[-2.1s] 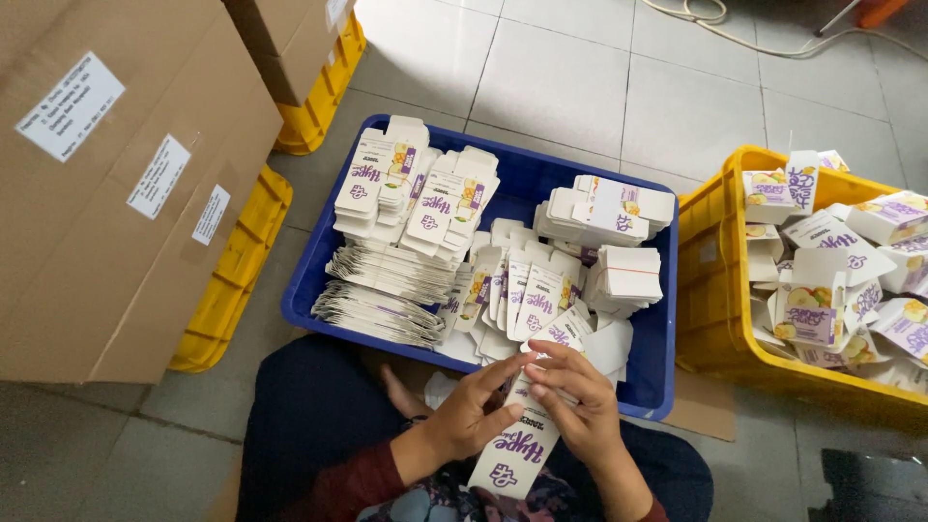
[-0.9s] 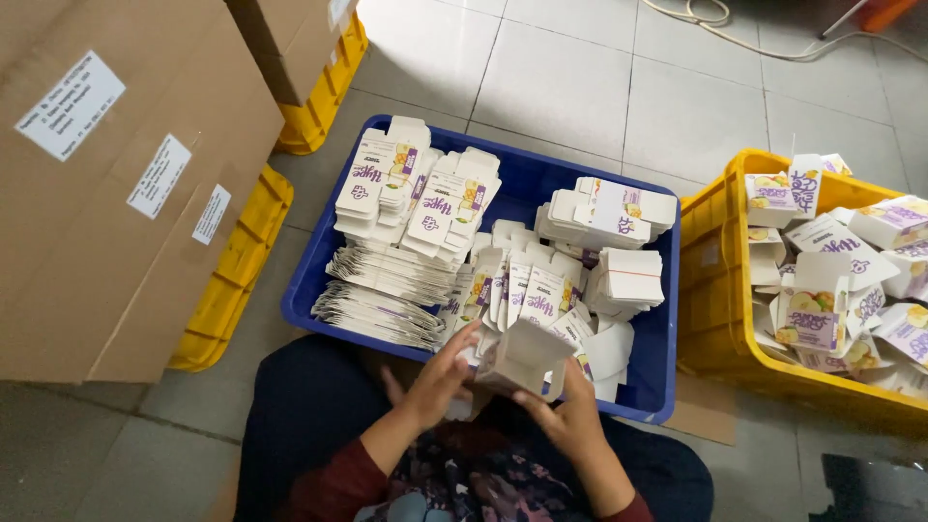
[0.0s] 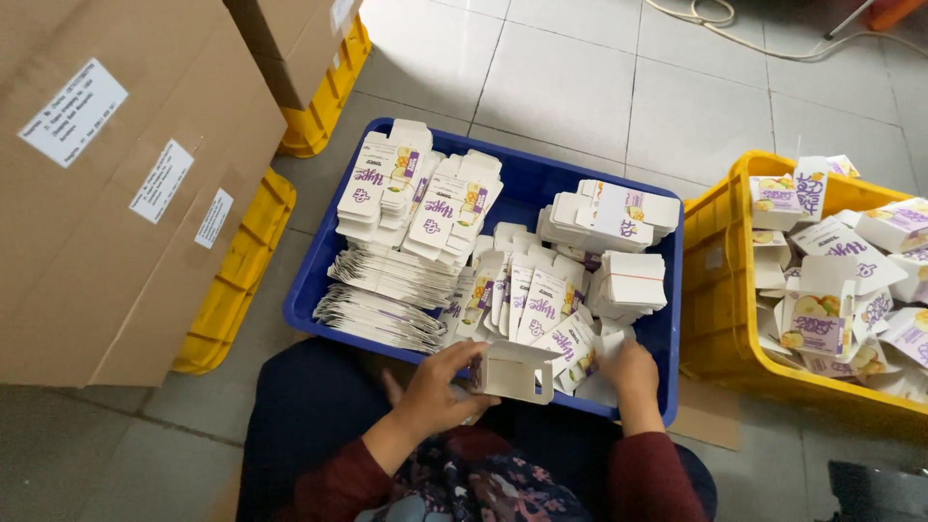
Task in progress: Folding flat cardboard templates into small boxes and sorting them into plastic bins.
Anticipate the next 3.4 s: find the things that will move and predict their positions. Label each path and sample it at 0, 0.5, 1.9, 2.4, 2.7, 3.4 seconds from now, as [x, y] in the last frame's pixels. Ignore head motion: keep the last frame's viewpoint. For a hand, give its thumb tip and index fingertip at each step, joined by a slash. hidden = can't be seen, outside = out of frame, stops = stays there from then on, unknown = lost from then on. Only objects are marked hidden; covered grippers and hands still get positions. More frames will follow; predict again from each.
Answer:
white and purple Hype carton: [513, 373] [516, 379] [508, 394] [499, 390] [497, 388] [510, 389]
white cardboard insert: [615, 345] [654, 414] [549, 402] hidden hidden hidden
left hand: [497, 405]/[491, 345] [489, 394]/[501, 345] [493, 417]/[516, 367] [487, 419]/[504, 368] [486, 415]/[504, 364] [499, 401]/[513, 361]
right hand: [601, 361]/[622, 353] [645, 443]/[640, 381] [556, 434]/[545, 411] [536, 422]/[524, 403] [521, 439]/[515, 409] [535, 393]/[544, 390]

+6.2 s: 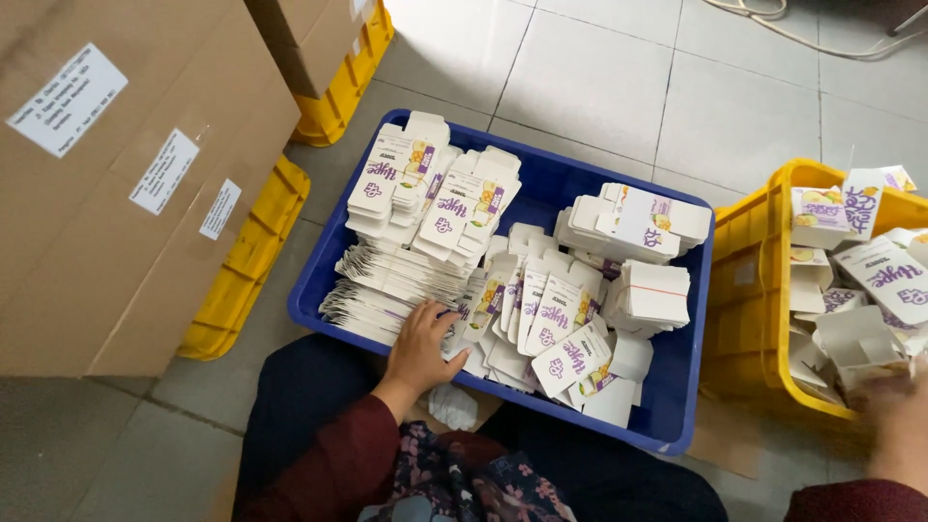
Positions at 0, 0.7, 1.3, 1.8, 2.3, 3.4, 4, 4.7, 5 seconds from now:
white and purple Hype carton: [489, 299] [487, 304] [520, 331] [523, 398] [523, 416] [504, 449] [503, 458] stops
left hand: [465, 349]/[455, 313] [468, 354]/[448, 283] [473, 350]/[463, 304] [502, 387]/[507, 334] [526, 423]/[514, 346] [523, 420]/[523, 359] [526, 430]/[526, 349] [524, 429]/[529, 353] [522, 425]/[530, 356]
right hand: [859, 371]/[872, 375] [491, 343]/[492, 314] [550, 345]/[559, 330] [547, 416]/[560, 383] [530, 421]/[568, 360] [566, 384]/[554, 367] [559, 395]/[555, 377] [532, 418]/[529, 380] [527, 418]/[519, 383]

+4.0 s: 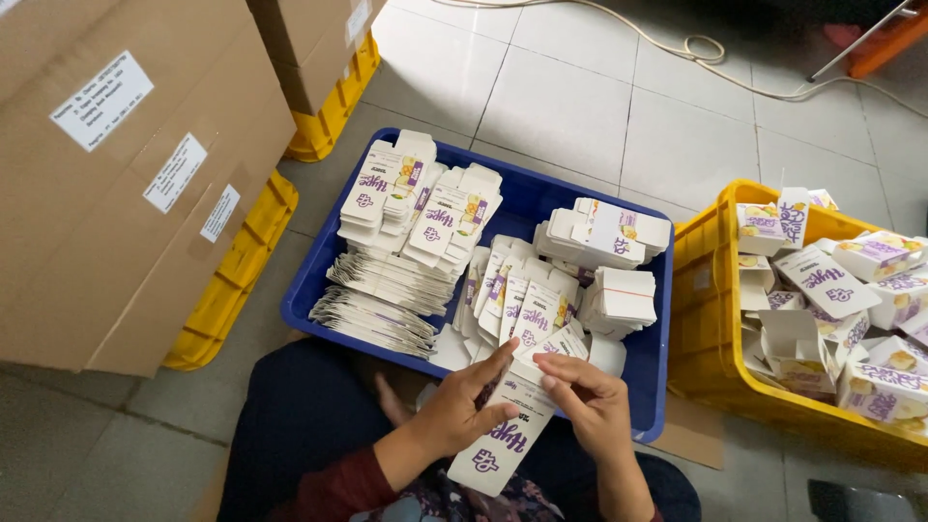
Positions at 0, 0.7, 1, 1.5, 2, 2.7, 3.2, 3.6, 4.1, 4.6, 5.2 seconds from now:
white and purple Hype carton: [505, 425] [504, 425] [502, 425] [505, 426] [496, 406] [497, 365] [501, 365] [505, 365] [512, 388] [506, 393] [506, 398]
white cardboard insert: [608, 355] [608, 355] [608, 355] [608, 355] [608, 355] [604, 352] [598, 353] [618, 357] [608, 426] [577, 419] [548, 412]
left hand: [519, 410]/[517, 337] [518, 409]/[520, 340] [516, 406]/[521, 343] [514, 397]/[512, 333] [468, 364]/[474, 353] [478, 405]/[473, 352] [482, 406]/[474, 353] [485, 408]/[477, 353] [490, 416]/[499, 363] [490, 410]/[509, 365] [486, 413]/[510, 370]
right hand: [547, 382]/[543, 366] [523, 403]/[520, 367] [519, 402]/[511, 369] [522, 401]/[539, 377] [500, 435]/[498, 387] [609, 364]/[606, 332] [605, 358]/[603, 339] [613, 365]/[613, 338] [596, 455]/[614, 408] [578, 451]/[586, 419] [577, 442]/[560, 410]

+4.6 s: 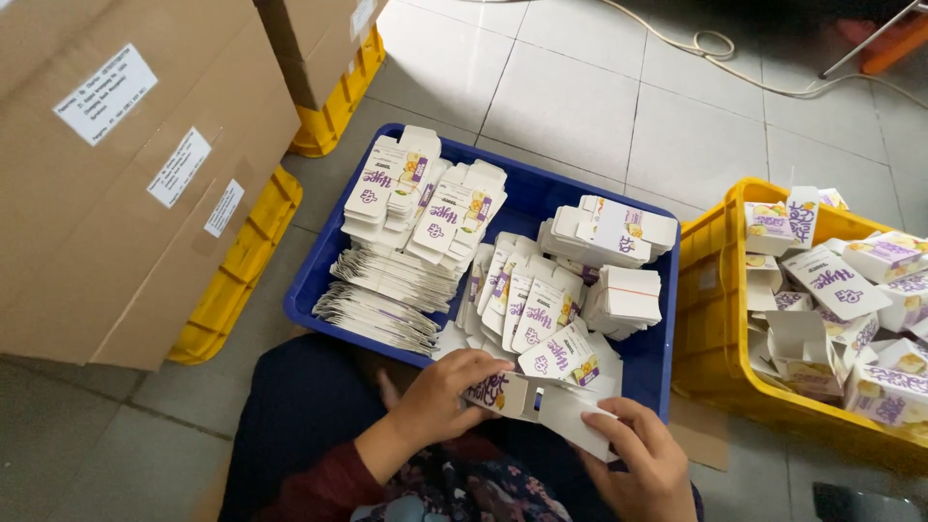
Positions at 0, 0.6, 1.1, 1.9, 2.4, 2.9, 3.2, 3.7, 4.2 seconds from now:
white and purple Hype carton: [508, 394] [508, 399] [506, 397] [504, 401] [510, 405] [511, 401] [510, 400] [510, 394] [525, 368]
white cardboard insert: [579, 422] [548, 413] [534, 410] hidden hidden hidden hidden hidden hidden
left hand: [491, 411]/[511, 366] [487, 413]/[512, 371] [482, 418]/[507, 372] [480, 417]/[510, 377] [484, 423]/[514, 383] [488, 419]/[515, 377] [487, 420]/[514, 375] [488, 422]/[510, 372] [497, 411]/[497, 352]
right hand: [580, 454]/[588, 422] [579, 444]/[562, 412] [550, 437]/[533, 407] [529, 425]/[529, 426] [544, 429]/[537, 407] [546, 425]/[536, 408] [550, 423]/[553, 410] [548, 416]/[550, 404] [539, 444]/[573, 374]

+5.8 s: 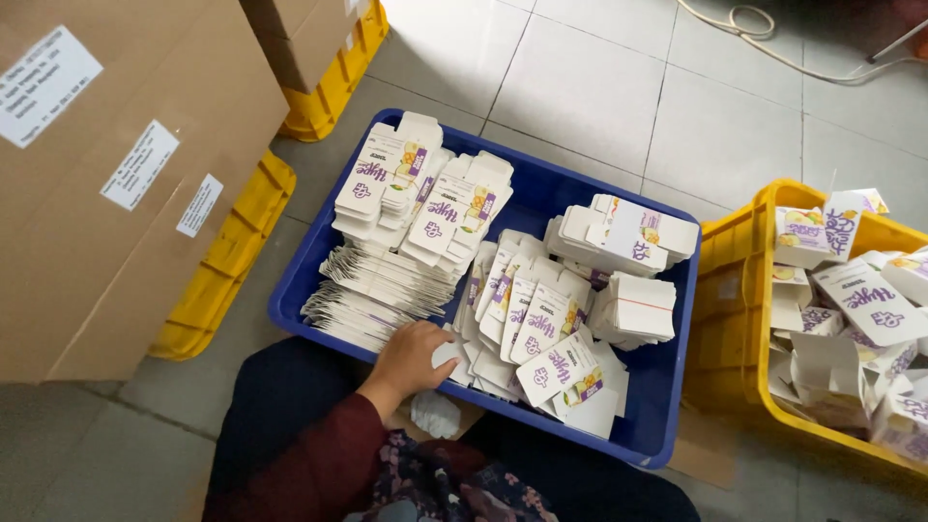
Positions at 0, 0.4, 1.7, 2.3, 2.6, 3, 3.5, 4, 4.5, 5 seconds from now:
white and purple Hype carton: [561, 376] [561, 376] [537, 409] [503, 411] [502, 419] [499, 429] [491, 440] [489, 446] [487, 453] [484, 458]
left hand: [454, 361]/[451, 342] [456, 361]/[451, 341] [473, 466]/[505, 347] [486, 420]/[489, 345] [496, 438]/[487, 347] [493, 434]/[490, 396] [499, 442]/[490, 405] [499, 436]/[490, 387] [501, 442]/[491, 372] [500, 434]/[498, 372]

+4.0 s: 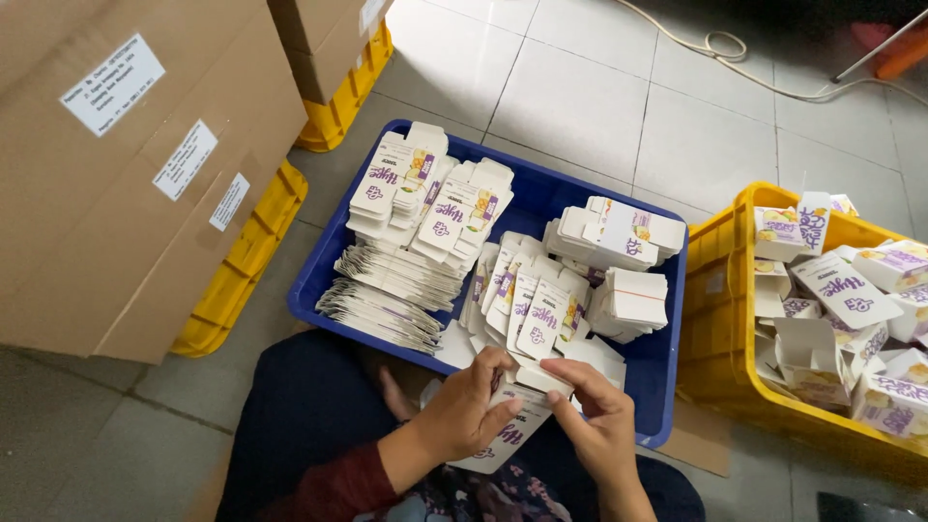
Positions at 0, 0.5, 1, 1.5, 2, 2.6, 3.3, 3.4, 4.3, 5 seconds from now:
white and purple Hype carton: [506, 418] [505, 423] [502, 428] [500, 430] [502, 433] [506, 434] [509, 437] [511, 438] [519, 399] [505, 389]
left hand: [518, 402]/[508, 360] [520, 408]/[510, 345] [519, 401]/[516, 345] [517, 401]/[517, 344] [519, 398]/[524, 351] [512, 387]/[523, 351] [520, 387]/[528, 370] [524, 392]/[527, 366] [531, 426]/[511, 339] [503, 378]/[495, 335]
right hand: [548, 401]/[551, 362] [546, 389]/[542, 377] [543, 386]/[542, 377] [545, 392]/[544, 383] [540, 420]/[541, 394] [535, 410]/[550, 389] [537, 406]/[556, 400] [540, 403]/[558, 396] [514, 417]/[546, 397] [535, 429]/[542, 363]

